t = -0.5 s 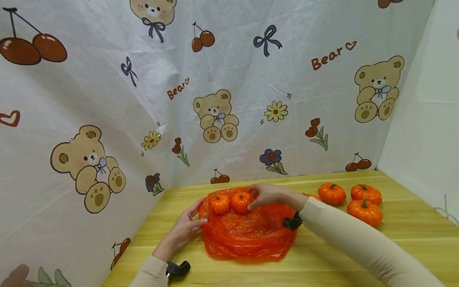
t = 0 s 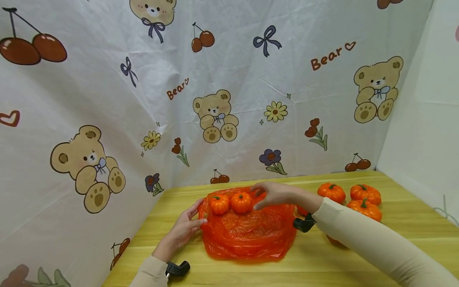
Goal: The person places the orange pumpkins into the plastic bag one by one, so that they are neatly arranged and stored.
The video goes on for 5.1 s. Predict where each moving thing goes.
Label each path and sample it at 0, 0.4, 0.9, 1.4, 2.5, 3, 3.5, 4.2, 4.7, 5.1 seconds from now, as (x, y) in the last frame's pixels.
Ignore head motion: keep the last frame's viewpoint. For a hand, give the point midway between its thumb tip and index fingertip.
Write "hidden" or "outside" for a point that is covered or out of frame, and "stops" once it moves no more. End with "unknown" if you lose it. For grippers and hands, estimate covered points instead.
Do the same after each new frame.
right hand: (255, 201) (264, 202) (280, 203) (301, 201) (326, 204) (334, 209) (334, 218) (335, 224) (339, 228) (336, 223)

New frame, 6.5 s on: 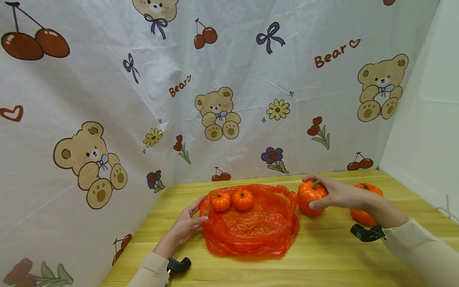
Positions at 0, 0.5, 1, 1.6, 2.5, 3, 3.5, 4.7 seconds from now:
small orange pumpkin: (313, 195) (296, 190) (283, 189) (269, 196) (263, 200) stops
right hand: (310, 194) (294, 191) (281, 190) (269, 198) (263, 200) (267, 198) stops

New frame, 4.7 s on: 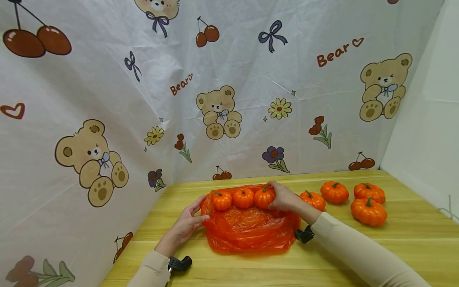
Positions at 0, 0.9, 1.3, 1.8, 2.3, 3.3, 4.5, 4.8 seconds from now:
right hand: (271, 197) (272, 194) (278, 194) (292, 193) (312, 193) (345, 190) (366, 204) (366, 207)

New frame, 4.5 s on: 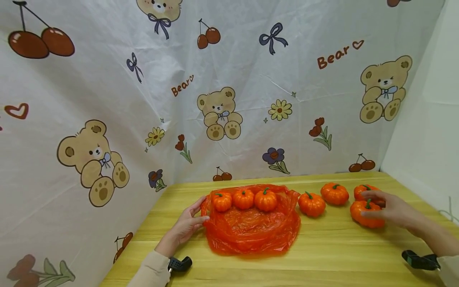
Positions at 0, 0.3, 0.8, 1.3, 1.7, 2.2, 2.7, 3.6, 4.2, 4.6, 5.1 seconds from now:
small orange pumpkin: (368, 214) (368, 214) (367, 215) (368, 215) (367, 211) (359, 204) (344, 200) (317, 196) (303, 195) (291, 194) (278, 194)
right hand: (366, 206) (366, 209) (368, 213) (368, 214) (367, 210) (359, 203) (344, 199) (317, 195) (302, 195) (291, 194) (278, 195)

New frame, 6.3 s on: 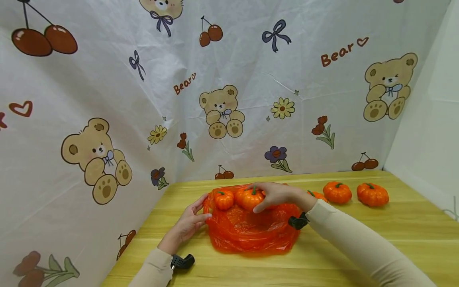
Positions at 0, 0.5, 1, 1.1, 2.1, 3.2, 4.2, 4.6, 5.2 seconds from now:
small orange pumpkin: (253, 199) (246, 202) (237, 207) (235, 209) (230, 212) stops
right hand: (253, 202) (246, 205) (239, 208) (237, 210) (233, 213) (248, 205) (277, 192) (290, 185) (305, 183)

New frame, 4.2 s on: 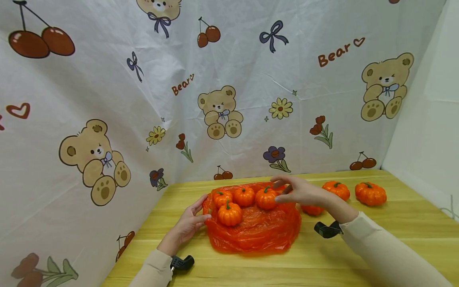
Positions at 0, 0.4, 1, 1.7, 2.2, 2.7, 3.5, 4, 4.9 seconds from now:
small orange pumpkin: (313, 208) (313, 208) (313, 208) (313, 208) (312, 204) (312, 204) (313, 197) (312, 191) (302, 183)
right hand: (276, 192) (288, 185) (303, 183) (307, 194) (308, 202) (310, 204) (312, 198) (311, 190) (300, 182)

